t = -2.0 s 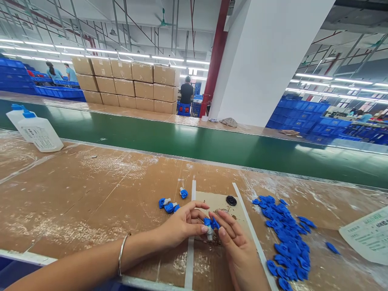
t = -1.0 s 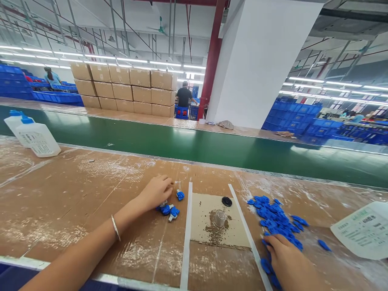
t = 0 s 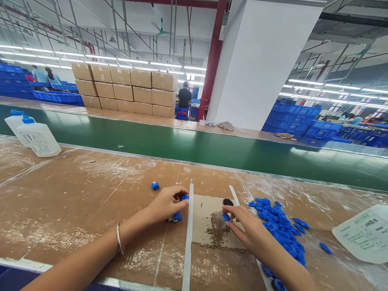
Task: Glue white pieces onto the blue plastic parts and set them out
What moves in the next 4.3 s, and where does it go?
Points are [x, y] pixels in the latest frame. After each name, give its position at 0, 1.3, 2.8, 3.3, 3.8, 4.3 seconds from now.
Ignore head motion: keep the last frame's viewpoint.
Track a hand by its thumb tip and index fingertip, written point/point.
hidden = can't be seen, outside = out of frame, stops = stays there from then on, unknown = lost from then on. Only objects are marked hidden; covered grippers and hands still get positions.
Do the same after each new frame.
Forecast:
white glue bottle with blue nozzle: [367, 234] [367, 234] [367, 234] [367, 234] [317, 222] [286, 214]
blue and white plastic assembly: [184, 197] [207, 229] [207, 230] [169, 182] [161, 183] [157, 180]
blue plastic cover: [226, 217] [231, 214] [213, 226] hidden hidden hidden
left hand: [187, 201]/[190, 197] [209, 223]/[206, 222] [208, 224]/[206, 221] [171, 186]/[174, 183] [165, 183]/[164, 182] [159, 183]/[160, 179]
right hand: [230, 220]/[222, 210] [232, 216]/[236, 210] [217, 231]/[223, 221] [347, 236]/outside unknown

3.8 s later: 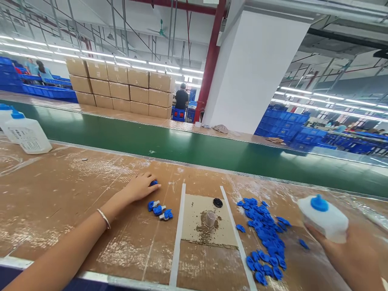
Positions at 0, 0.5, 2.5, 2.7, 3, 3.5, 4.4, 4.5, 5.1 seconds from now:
white glue bottle with blue nozzle: [286, 216] [262, 210] hidden [325, 226] stops
blue and white plastic assembly: [154, 183] [150, 180] [137, 206] stops
blue and white plastic assembly: [153, 205] [153, 205] [153, 205] [153, 205] hidden hidden [164, 194] [169, 194] [192, 227]
blue plastic cover: hidden hidden hidden hidden hidden hidden [214, 217] [212, 217] [201, 222]
left hand: [158, 183]/[157, 182] [152, 182]/[153, 179] [153, 192]/[149, 199] [160, 195]/[157, 199] [161, 203]/[152, 207] [163, 197]/[168, 198] [162, 196]/[168, 196] [169, 199]/[176, 192] [192, 226]/[196, 209]

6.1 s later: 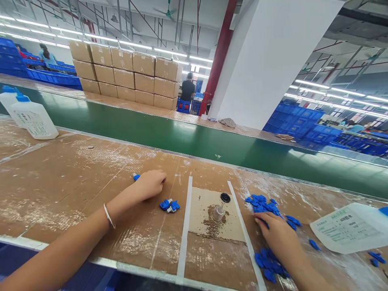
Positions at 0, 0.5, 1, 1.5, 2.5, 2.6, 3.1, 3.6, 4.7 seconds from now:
blue and white plastic assembly: [181, 205] [162, 193] [143, 181] stops
blue and white plastic assembly: [165, 205] [165, 205] [165, 202] [166, 194] [200, 218] [201, 217] [191, 207] hidden [152, 184]
blue and white plastic assembly: [174, 206] [174, 206] [174, 206] [174, 206] [174, 206] [174, 206] [174, 206] [174, 206] [188, 204]
blue plastic cover: hidden hidden [260, 222] [239, 216] [212, 214] [210, 215] hidden hidden hidden
left hand: [160, 183]/[165, 185] [168, 200]/[168, 200] [163, 209]/[168, 206] [161, 200]/[169, 199] [203, 211]/[204, 198] [202, 211]/[204, 197] [199, 214]/[200, 201] [168, 186]/[170, 188] [185, 209]/[191, 204]
right hand: [260, 217]/[254, 216] [257, 223]/[253, 224] [259, 224]/[251, 217] [242, 221]/[240, 220] [215, 219]/[217, 207] [212, 220]/[214, 208] [199, 229]/[202, 212] [263, 227]/[256, 226] [245, 221]/[240, 216]

